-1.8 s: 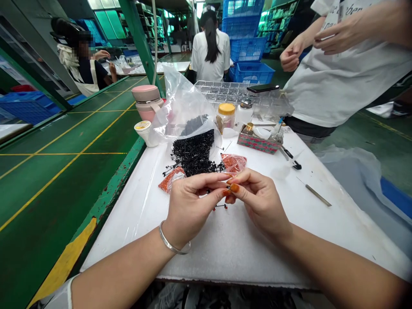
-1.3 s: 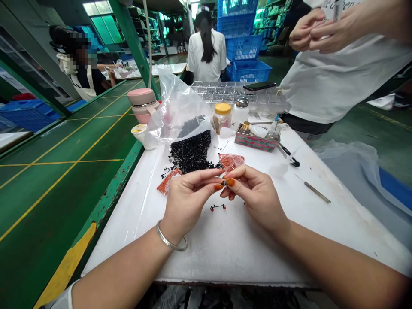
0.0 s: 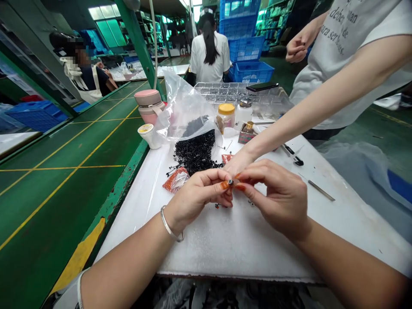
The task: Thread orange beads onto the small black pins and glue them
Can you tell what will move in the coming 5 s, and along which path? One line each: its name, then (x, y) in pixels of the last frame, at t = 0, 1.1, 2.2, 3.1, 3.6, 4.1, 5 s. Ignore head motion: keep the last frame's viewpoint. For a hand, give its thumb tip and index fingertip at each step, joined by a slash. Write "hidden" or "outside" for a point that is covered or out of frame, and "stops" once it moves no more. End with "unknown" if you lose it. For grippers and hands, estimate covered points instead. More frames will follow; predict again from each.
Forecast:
small black pin assembly: (230, 182) (137, 140) (168, 147) (212, 170) (218, 175) (220, 176) (222, 178)
left hand: (231, 183)/(233, 185) (140, 143)/(141, 141) (169, 154)/(173, 151) (213, 172)/(215, 173) (219, 175)/(220, 175) (221, 177)/(222, 177) (223, 177)/(225, 180)
right hand: (240, 183)/(239, 181) (187, 198)/(180, 198) (193, 197)/(197, 193) (223, 183)/(220, 179) (228, 179)/(227, 174) (230, 174)/(230, 176) (230, 176)/(229, 178)

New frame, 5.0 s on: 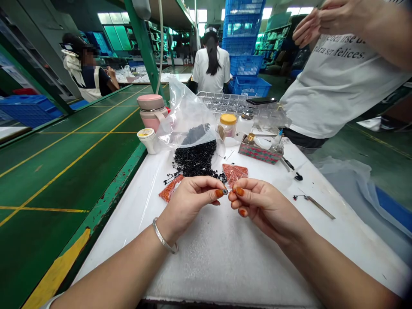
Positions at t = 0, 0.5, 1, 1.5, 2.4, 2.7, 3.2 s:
small black pin assembly: (225, 191) (227, 192) (228, 194) (224, 188) (227, 199) (227, 198) (218, 195)
left hand: (227, 191)/(228, 193) (227, 192)/(229, 192) (230, 194)/(230, 194) (225, 190)/(226, 186) (230, 200)/(230, 196) (231, 198)/(233, 197) (221, 194)/(220, 194)
right hand: (234, 189)/(232, 191) (233, 190)/(231, 191) (230, 192)/(229, 194) (232, 216)/(227, 225) (235, 200)/(229, 198) (235, 199)/(227, 196) unknown

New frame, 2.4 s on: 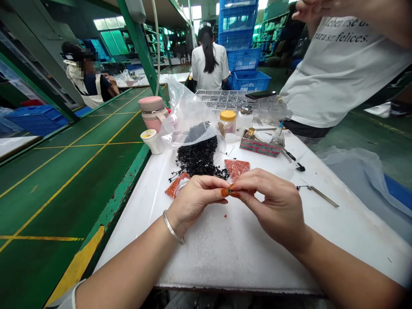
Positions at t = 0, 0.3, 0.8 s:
small black pin assembly: (230, 191) (230, 190) (220, 187)
left hand: (233, 192)/(233, 189) (233, 190)/(236, 190) (224, 186)/(223, 186)

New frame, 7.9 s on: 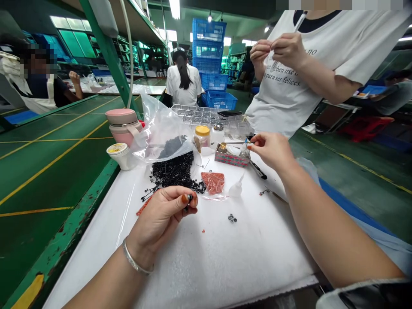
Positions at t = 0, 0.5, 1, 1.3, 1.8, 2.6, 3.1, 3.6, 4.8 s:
small black pin assembly: (190, 197) (179, 190) (184, 190) (186, 192) (186, 193) (203, 204) (207, 208) (209, 211) (207, 204)
left hand: (193, 193)/(194, 198) (180, 187)/(183, 189) (184, 188)/(188, 191) (188, 190)/(190, 192) (188, 190)/(191, 193) (205, 202)/(207, 205) (209, 208)/(206, 209) (210, 210)/(209, 210) (206, 200)/(206, 203)

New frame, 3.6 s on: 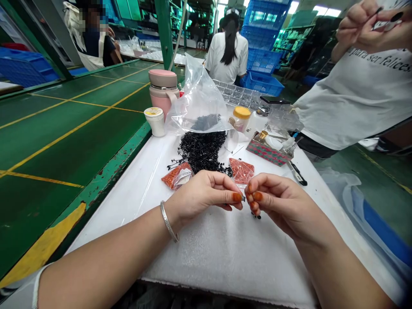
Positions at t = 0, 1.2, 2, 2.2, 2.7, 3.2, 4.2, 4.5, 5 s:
small black pin assembly: (243, 198) (241, 191) (238, 186) (238, 186) (239, 185) stops
left hand: (246, 198)/(241, 198) (243, 186)/(239, 189) (239, 179)/(235, 179) (241, 181)/(237, 183) (241, 180)/(240, 182) (242, 180)/(238, 181) (242, 178)/(236, 183) stops
right hand: (253, 196)/(250, 194) (250, 191)/(249, 191) (248, 185)/(245, 187) (248, 184)/(244, 187) (247, 182)/(242, 185) (242, 185)/(239, 186) stops

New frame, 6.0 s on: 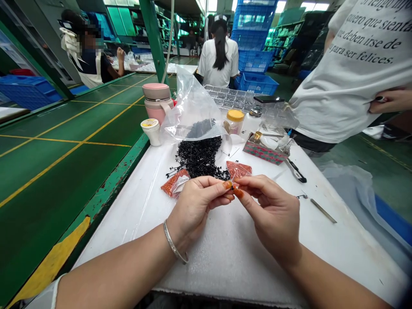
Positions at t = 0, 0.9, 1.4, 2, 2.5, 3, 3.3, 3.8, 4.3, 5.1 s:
small black pin assembly: (233, 185) (234, 186) (236, 190) (235, 188) (235, 188) (232, 180) (226, 176) (223, 174) (223, 174) (227, 177)
thin metal needle tool: (272, 135) (272, 135) (272, 135) (272, 135) (272, 135) (272, 135) (272, 135) (272, 135) (339, 131) (269, 169)
left hand: (233, 182)/(230, 188) (234, 183)/(234, 187) (237, 188)/(234, 187) (235, 186)/(234, 187) (235, 187)/(233, 187) (227, 182)/(228, 180) (219, 179)/(221, 176) (220, 176)/(222, 174) (222, 176)/(222, 175) (227, 179)/(226, 180)
right hand: (238, 191)/(236, 183) (238, 192)/(234, 186) (241, 192)/(235, 188) (241, 193)/(235, 189) (241, 193)/(236, 188) (272, 190)/(274, 180) (322, 141)/(319, 136) (296, 138)/(294, 142) (373, 118)/(369, 119) (289, 158)/(282, 156)

